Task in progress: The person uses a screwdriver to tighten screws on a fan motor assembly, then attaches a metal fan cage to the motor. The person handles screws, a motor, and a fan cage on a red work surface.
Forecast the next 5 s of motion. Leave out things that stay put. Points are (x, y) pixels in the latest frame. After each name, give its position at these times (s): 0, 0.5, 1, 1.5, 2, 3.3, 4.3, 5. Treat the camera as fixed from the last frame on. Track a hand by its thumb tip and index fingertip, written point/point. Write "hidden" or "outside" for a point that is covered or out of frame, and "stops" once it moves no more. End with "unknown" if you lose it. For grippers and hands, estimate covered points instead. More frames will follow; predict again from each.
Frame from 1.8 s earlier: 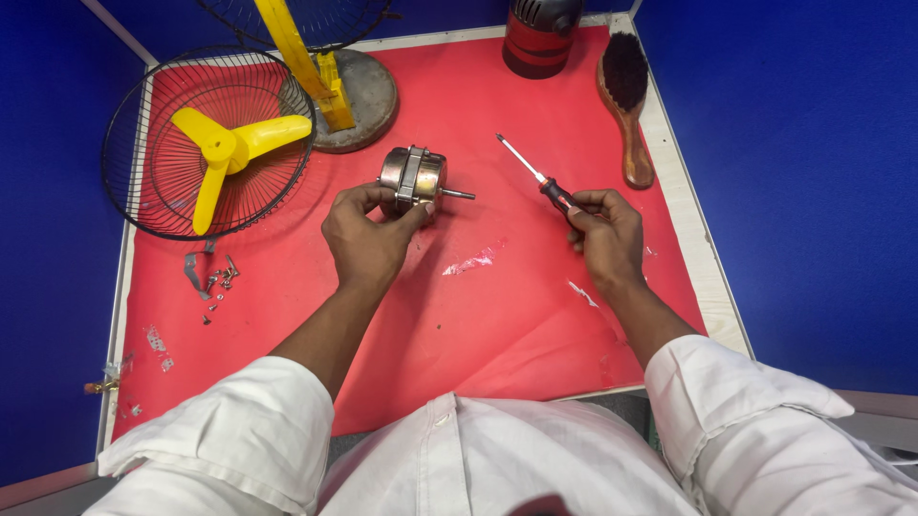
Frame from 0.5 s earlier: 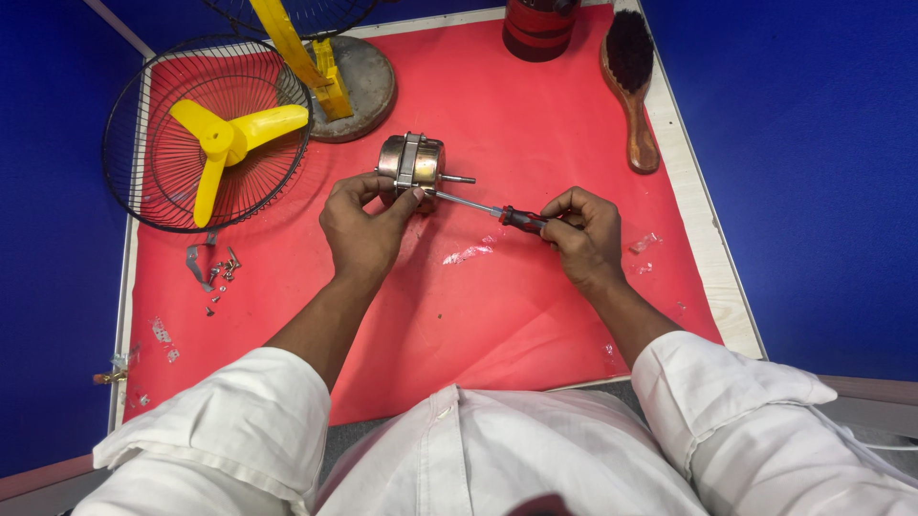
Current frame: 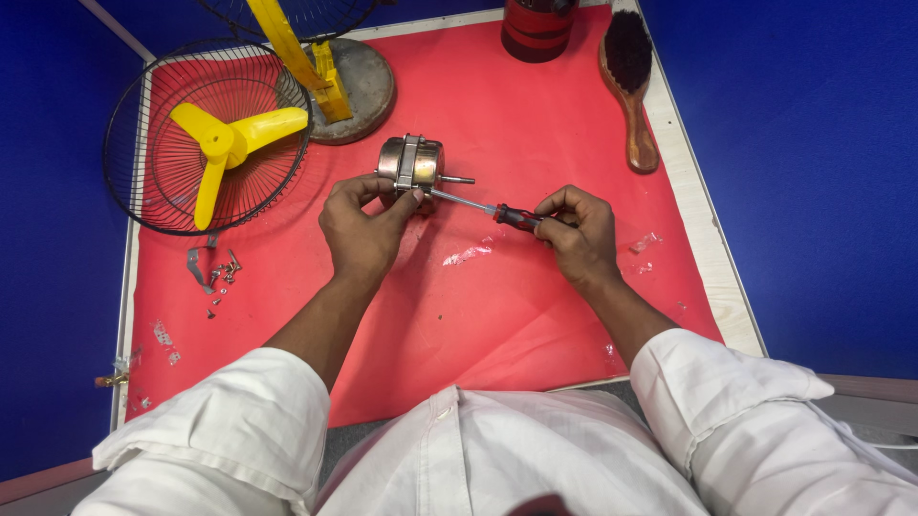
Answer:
red and black screwdriver: (498, 212) (498, 205) (499, 205) (498, 207) (500, 202) stops
right hand: (544, 225)/(539, 217) (547, 198)/(540, 206) (550, 189)/(546, 209) (554, 188)/(549, 205) (552, 194)/(551, 190) (555, 176)/(560, 180) (557, 180)/(557, 179) (561, 174)/(560, 193)

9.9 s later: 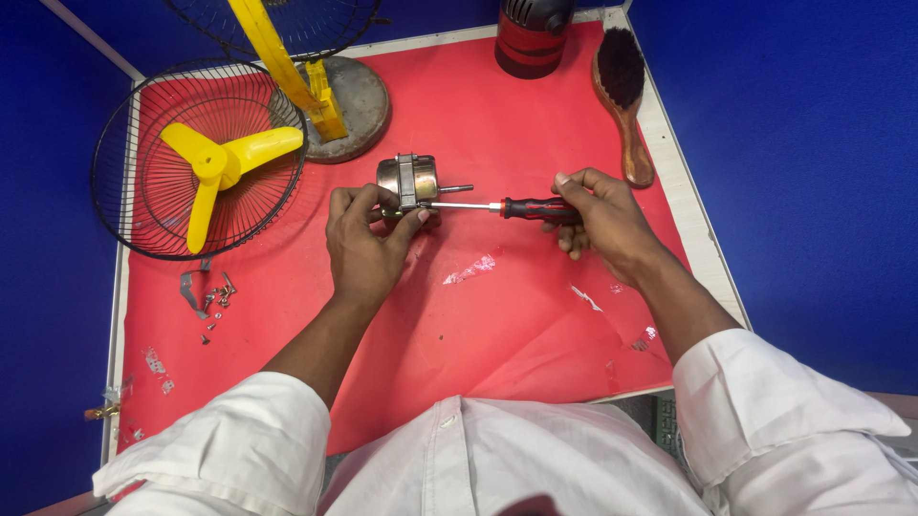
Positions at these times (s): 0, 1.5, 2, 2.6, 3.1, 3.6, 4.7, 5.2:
right hand: (560, 180)/(554, 196) (553, 197)/(558, 187) (555, 187)/(563, 190) (552, 188)/(556, 196) (550, 186)/(549, 208) (560, 183)/(549, 205) (559, 182)/(562, 200) (556, 201)/(554, 196)

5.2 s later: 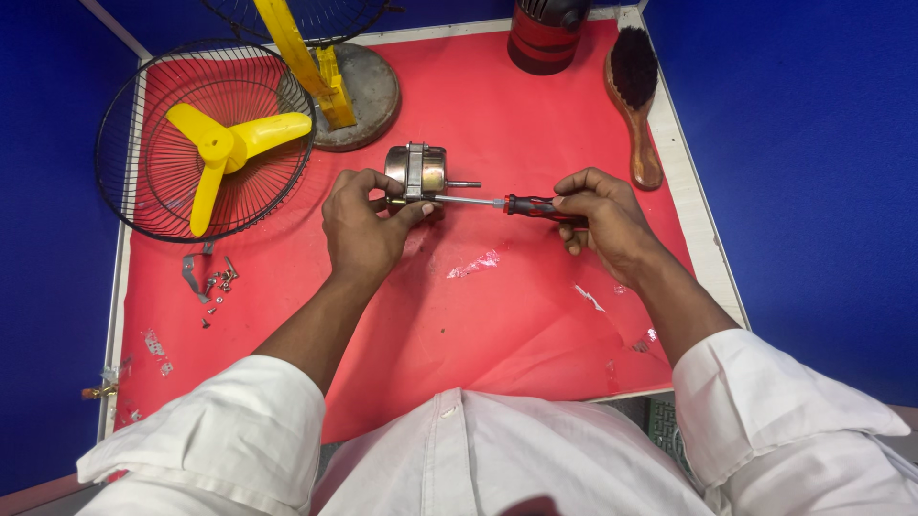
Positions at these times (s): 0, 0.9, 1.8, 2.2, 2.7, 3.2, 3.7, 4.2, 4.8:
red and black screwdriver: (509, 204) (505, 200) (507, 200) (508, 198) (499, 210) (483, 227) (475, 236) (466, 230) (467, 236)
left hand: (425, 209)/(396, 196) (422, 208)/(396, 193) (424, 208)/(395, 192) (425, 207)/(396, 193) (413, 201)/(391, 183) (403, 202)/(387, 184) (396, 206)/(386, 188) stops
right hand: (561, 199)/(558, 193) (560, 188)/(555, 199) (559, 182)/(555, 199) (558, 185)/(558, 192) (531, 224)/(529, 216) (504, 251)/(499, 226) (494, 263)/(494, 245) (484, 247)/(471, 225) (488, 263)/(481, 241)

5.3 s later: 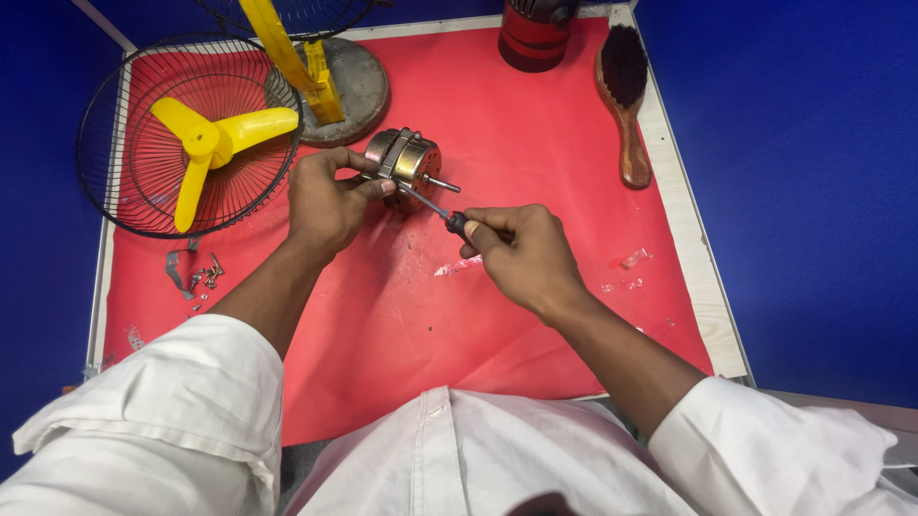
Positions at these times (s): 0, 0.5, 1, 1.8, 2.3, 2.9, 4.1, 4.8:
red and black screwdriver: (455, 222) (462, 221) (456, 219) (449, 229) (448, 229) (504, 191) (496, 206) hidden
left hand: (387, 185)/(377, 169) (385, 186)/(376, 171) (386, 186)/(376, 171) (382, 189)/(373, 175) (383, 185)/(375, 172) (401, 193)/(383, 177) (362, 264)/(349, 229) (196, 293)/(128, 286)
right hand: (468, 221)/(454, 215) (481, 243)/(474, 213) (473, 233)/(460, 213) (463, 237)/(446, 217) (464, 229)/(451, 228) (521, 232)/(513, 200) (515, 248)/(496, 228) (425, 244)/(431, 172)

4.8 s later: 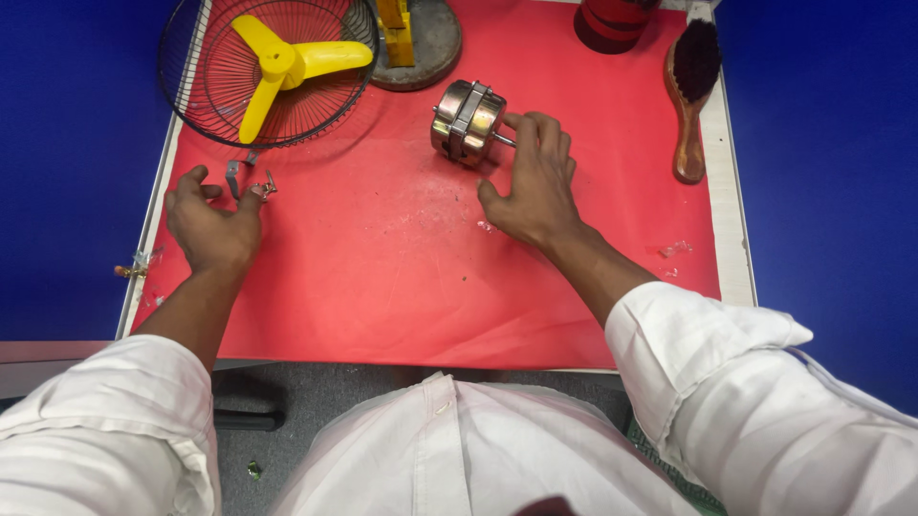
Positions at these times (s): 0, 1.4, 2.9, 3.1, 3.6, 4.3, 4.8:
metal fan motor: (468, 122) (467, 139) (457, 140) (450, 143) (445, 152) (457, 144) (449, 151)
gray bent metal bracket: (232, 173) (294, 162) (357, 160) (356, 139) (402, 127) (379, 117) (397, 90)
left hand: (261, 194)/(203, 173) (305, 158)/(303, 158) (357, 150)/(370, 154) (353, 125)/(366, 126) (399, 125)/(404, 140) (370, 102)/(382, 116) (415, 92)/(417, 96)
right hand: (486, 188)/(509, 117) (460, 170)/(454, 105) (465, 117)/(469, 94) (466, 118)/(463, 110) (460, 129)/(461, 125) (474, 122)/(473, 124) (462, 131)/(467, 126)

